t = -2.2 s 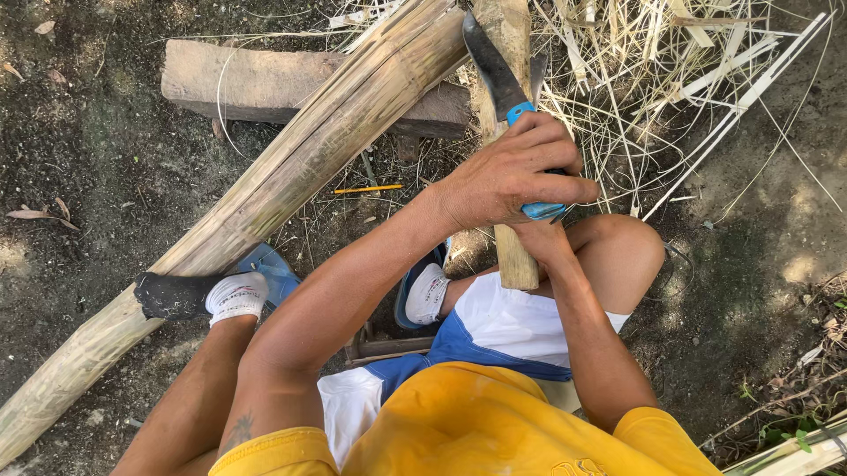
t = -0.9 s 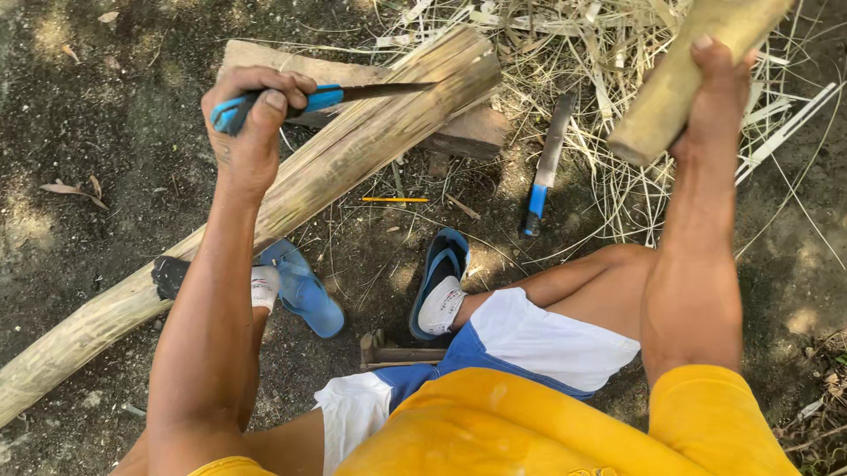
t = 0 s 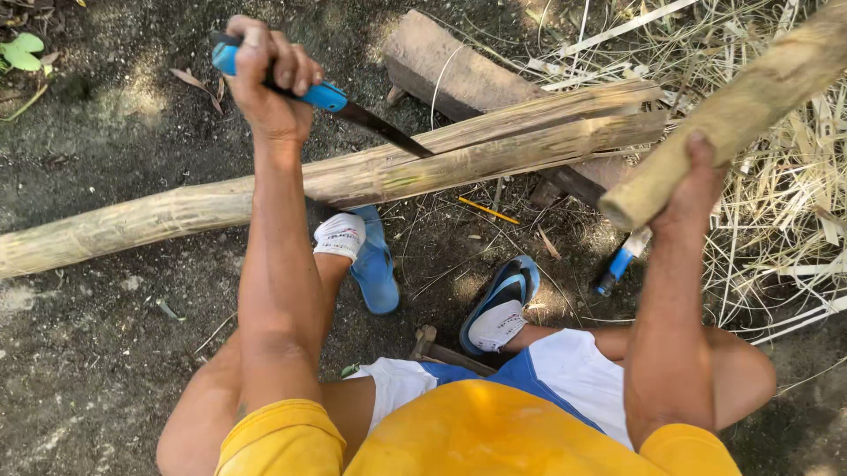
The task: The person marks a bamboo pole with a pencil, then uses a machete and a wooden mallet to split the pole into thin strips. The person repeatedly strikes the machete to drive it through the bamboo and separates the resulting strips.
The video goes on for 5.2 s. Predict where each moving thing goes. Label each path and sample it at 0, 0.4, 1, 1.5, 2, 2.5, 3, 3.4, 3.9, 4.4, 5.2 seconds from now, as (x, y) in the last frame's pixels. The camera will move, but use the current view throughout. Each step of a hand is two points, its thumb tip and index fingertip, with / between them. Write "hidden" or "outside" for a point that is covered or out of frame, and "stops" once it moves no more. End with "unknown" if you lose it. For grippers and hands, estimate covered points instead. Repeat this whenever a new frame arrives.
blue-handled machete: (331, 100) (342, 89) (639, 96) (689, 170) (679, 168) (654, 122) (599, 56) (563, 43) (442, 106) (397, 85) (335, 110)
wooden mallet club: (735, 112) (438, 168) (611, 201) (611, 196) (613, 201) outside (692, 165) (555, 134) (640, 131) (455, 162) (393, 187)
left hand: (253, 28)/(261, 37) (326, 5)/(322, 21) (668, 111)/(682, 103) (668, 285)/(710, 262) (666, 271)/(704, 253) (649, 146)/(665, 145) (601, 10)/outside outside (420, 72)/(431, 66) (416, 10)/outside (336, 27)/(329, 18)
right hand: (697, 138)/(713, 141) (434, 227)/(452, 188) (574, 253)/(611, 226) (582, 263)/(585, 253) (580, 265)/(597, 248) outside (666, 200)/(712, 175) (540, 199)/(580, 155) (592, 191)/(614, 182) (459, 225)/(469, 196) (396, 243)/(421, 208)

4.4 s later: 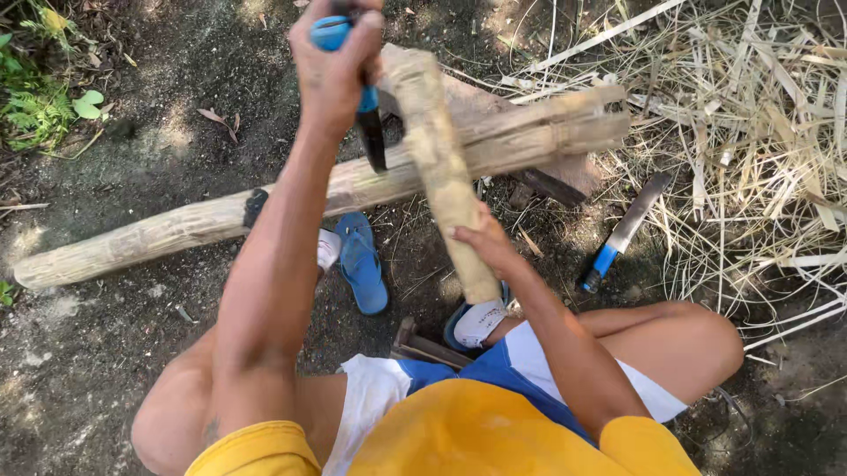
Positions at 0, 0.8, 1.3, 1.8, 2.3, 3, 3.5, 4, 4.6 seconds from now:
blue-handled machete: (367, 100) (318, 118) (555, 9) (726, 173) (720, 168) (760, 141) (736, 122) (573, 84) (280, 125)
wooden mallet club: (446, 172) (387, 196) (588, 197) (638, 204) (650, 209) (835, 260) (631, 177) (559, 165) (563, 143)
left hand: (375, 34)/(373, 23) (313, 57)/(306, 50) (531, 36)/(519, 46) (679, 283)/(717, 276) (645, 290)/(696, 264) (620, 222)/(641, 221) (665, 151)/(681, 145) (567, 102)/(574, 93) (280, 105)/(290, 108)
right hand: (452, 230)/(463, 203) (391, 250)/(417, 217) (557, 264)/(590, 235) (596, 283)/(606, 267) (596, 283)/(608, 267) (773, 285)/(802, 270) (602, 226)/(632, 200) (563, 213)/(569, 189) (511, 202)/(524, 188)

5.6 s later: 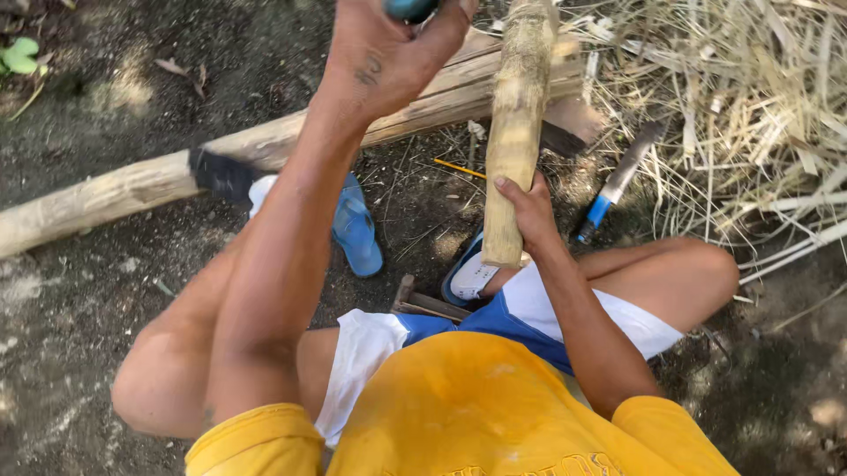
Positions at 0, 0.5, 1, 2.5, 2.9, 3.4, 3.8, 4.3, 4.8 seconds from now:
blue-handled machete: (412, 8) (683, 125) (596, 178) (527, 167) stops
wooden mallet club: (517, 130) (656, 157) (616, 172) (597, 170) stops
yellow pencil: (459, 168) (459, 168) (459, 168) (527, 180) (546, 114) (478, 186) (482, 226) (557, 136) (555, 142)
left hand: (470, 11)/(461, 7) (605, 216)/(625, 230) (524, 245)/(537, 255) (494, 121)/(506, 92) (455, 130)/(492, 76) (475, 158)/(490, 91) stops
right hand: (501, 179)/(510, 168) (602, 182)/(606, 178) (594, 211)/(591, 213) (544, 210)/(546, 187) (544, 154)/(557, 150) (514, 153)/(525, 149) (478, 233)/(491, 230) (536, 142)/(537, 138) (525, 129)/(530, 122)

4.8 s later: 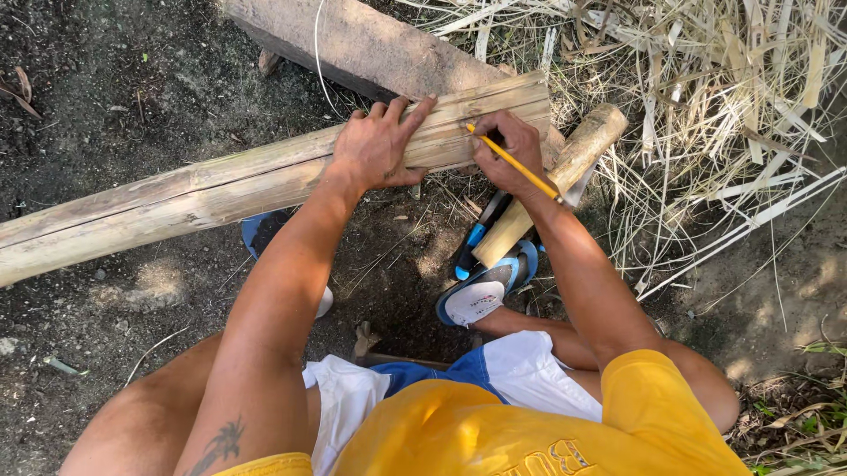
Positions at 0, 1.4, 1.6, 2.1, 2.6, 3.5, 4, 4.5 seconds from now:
yellow pencil: (516, 164) (529, 146) (514, 156) (506, 162) (511, 171) (509, 155) (523, 183) (516, 183)
left hand: (420, 178)/(430, 96) (423, 179)/(433, 93) (430, 182)/(436, 86) (424, 170)/(422, 82) (422, 161)/(416, 76) (417, 160)/(412, 80) (445, 199)/(445, 109) (442, 195)/(440, 110)
right hand: (478, 138)/(483, 131) (477, 128)/(482, 126) (478, 121)/(482, 110) (470, 125)/(479, 125) (478, 129)/(487, 124) (466, 127)/(476, 129) (483, 149)/(491, 148) (475, 152)/(485, 153)

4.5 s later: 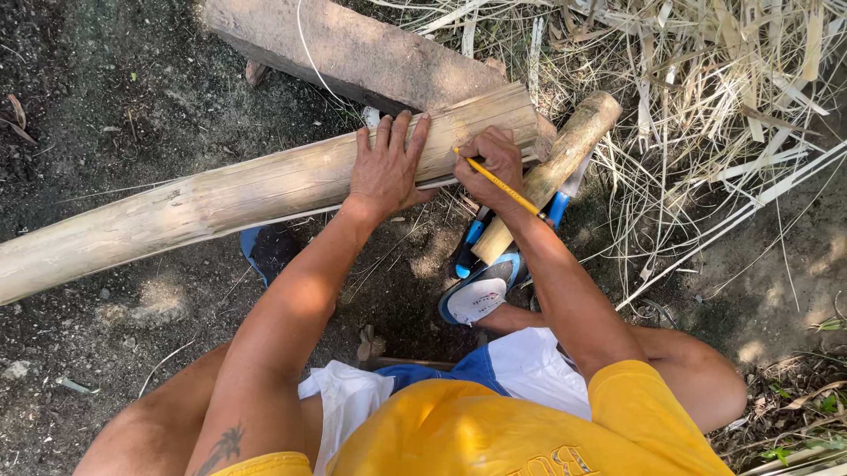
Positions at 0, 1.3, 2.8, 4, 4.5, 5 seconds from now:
yellow pencil: (502, 185) (517, 166) (505, 182) (523, 168) (515, 171) (502, 173)
left hand: (432, 201)/(422, 115) (430, 188)/(418, 101) (423, 171)/(411, 88) (422, 164)/(410, 89) (436, 191)/(430, 98) (431, 177)/(421, 100)
right hand: (460, 155)/(470, 156) (470, 134)/(480, 131) (465, 139)/(478, 139) (469, 134)/(483, 135) (473, 136)/(484, 128) (463, 137)/(472, 136)

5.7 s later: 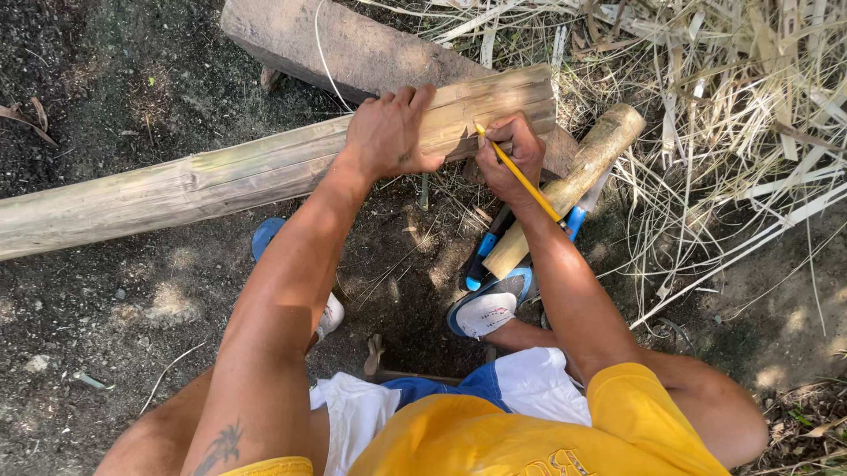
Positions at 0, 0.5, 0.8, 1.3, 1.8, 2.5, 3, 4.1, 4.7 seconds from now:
yellow pencil: (523, 178) (520, 175) (525, 192) (514, 186) (516, 183) (530, 195) (525, 201) (510, 188) (511, 206)
left hand: (438, 166)/(421, 90) (435, 162)/(420, 83) (438, 163)/(423, 96) (439, 157)/(426, 86) (434, 155)/(424, 86) (424, 184)/(437, 94) (436, 206)/(451, 114) (430, 197)/(443, 112) (426, 188)/(439, 104)
right hand: (482, 139)/(493, 137) (478, 132)/(489, 133) (484, 148)/(493, 143) (479, 147)/(488, 147) (479, 143)/(489, 146) (490, 152)/(501, 147) (492, 159)/(504, 159) (470, 157)/(480, 159) (472, 165)/(480, 162)

